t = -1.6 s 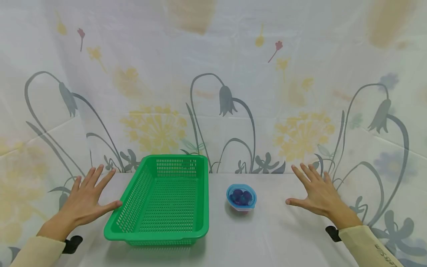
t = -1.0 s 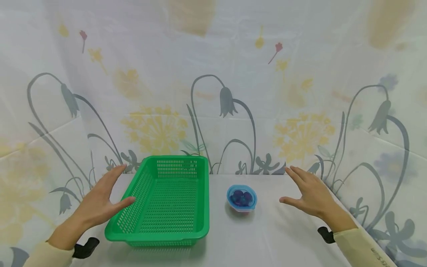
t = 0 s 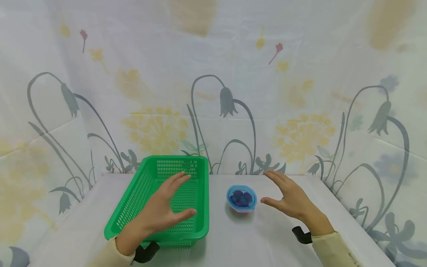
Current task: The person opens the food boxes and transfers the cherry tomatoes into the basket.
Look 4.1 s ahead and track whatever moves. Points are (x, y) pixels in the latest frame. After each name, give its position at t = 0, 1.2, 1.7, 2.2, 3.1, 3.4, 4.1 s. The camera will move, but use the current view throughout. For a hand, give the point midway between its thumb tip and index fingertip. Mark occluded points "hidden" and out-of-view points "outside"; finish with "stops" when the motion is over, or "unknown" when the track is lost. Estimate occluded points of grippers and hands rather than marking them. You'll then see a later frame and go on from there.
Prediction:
left hand: (195, 191) (249, 207) (241, 203) (236, 202) (239, 200) stops
right hand: (265, 185) (260, 188) (258, 191) (256, 195) (249, 203) (248, 205) (250, 207)

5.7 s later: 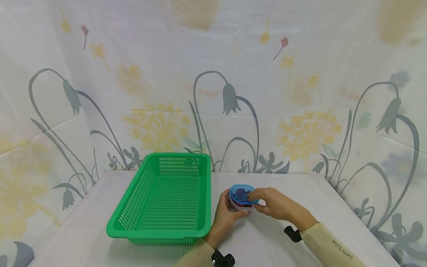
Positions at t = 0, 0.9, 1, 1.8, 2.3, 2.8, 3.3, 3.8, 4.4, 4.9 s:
translucent blue plastic lid: (244, 194) (243, 195) (244, 194) (249, 183) (254, 177) (265, 174) (273, 177) (274, 182) (274, 186) (271, 188)
right hand: (252, 203) (254, 204) (254, 203) (258, 185) (265, 178) (277, 174) (283, 174) (286, 179) (285, 183) (282, 188)

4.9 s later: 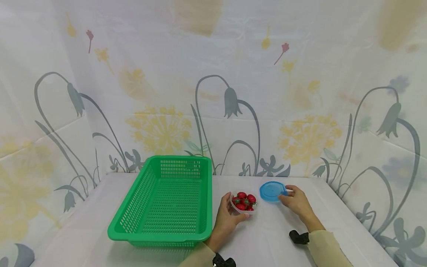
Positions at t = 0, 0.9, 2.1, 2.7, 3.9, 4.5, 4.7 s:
left hand: (241, 202) (241, 201) (241, 199) (246, 194) (254, 187) (249, 194) (250, 197)
right hand: (283, 191) (284, 189) (266, 191) (260, 194) (253, 200) stops

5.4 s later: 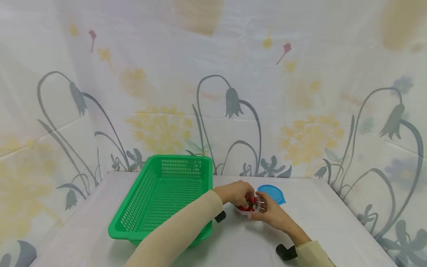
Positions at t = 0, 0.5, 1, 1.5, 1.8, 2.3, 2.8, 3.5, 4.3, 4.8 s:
red cherry tomato: hidden hidden hidden hidden hidden hidden hidden (248, 194) (205, 174) (193, 185)
left hand: (251, 204) (251, 204) (249, 203) (247, 199) (247, 201) (249, 201) (247, 201) (250, 188) (206, 170) (193, 180)

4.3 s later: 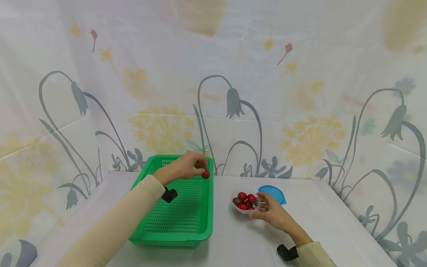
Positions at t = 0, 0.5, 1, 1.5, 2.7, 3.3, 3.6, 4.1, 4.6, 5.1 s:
red cherry tomato: (206, 174) (194, 185) (193, 193) (193, 192) hidden (193, 191) stops
left hand: (207, 171) (194, 181) (193, 188) (195, 188) (238, 183) (252, 192) (252, 195) (254, 202) (257, 205) (257, 205)

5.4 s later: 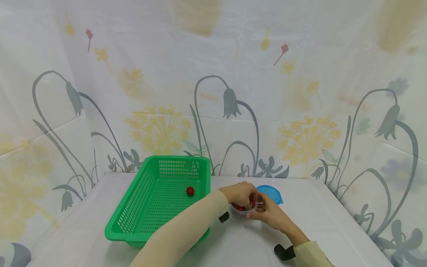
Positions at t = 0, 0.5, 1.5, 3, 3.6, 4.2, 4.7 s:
red cherry tomato: (252, 202) (249, 191) (198, 180) (184, 201) (184, 200) hidden hidden
left hand: (254, 206) (254, 197) (202, 183) (191, 192) (211, 182) (237, 185) (245, 192)

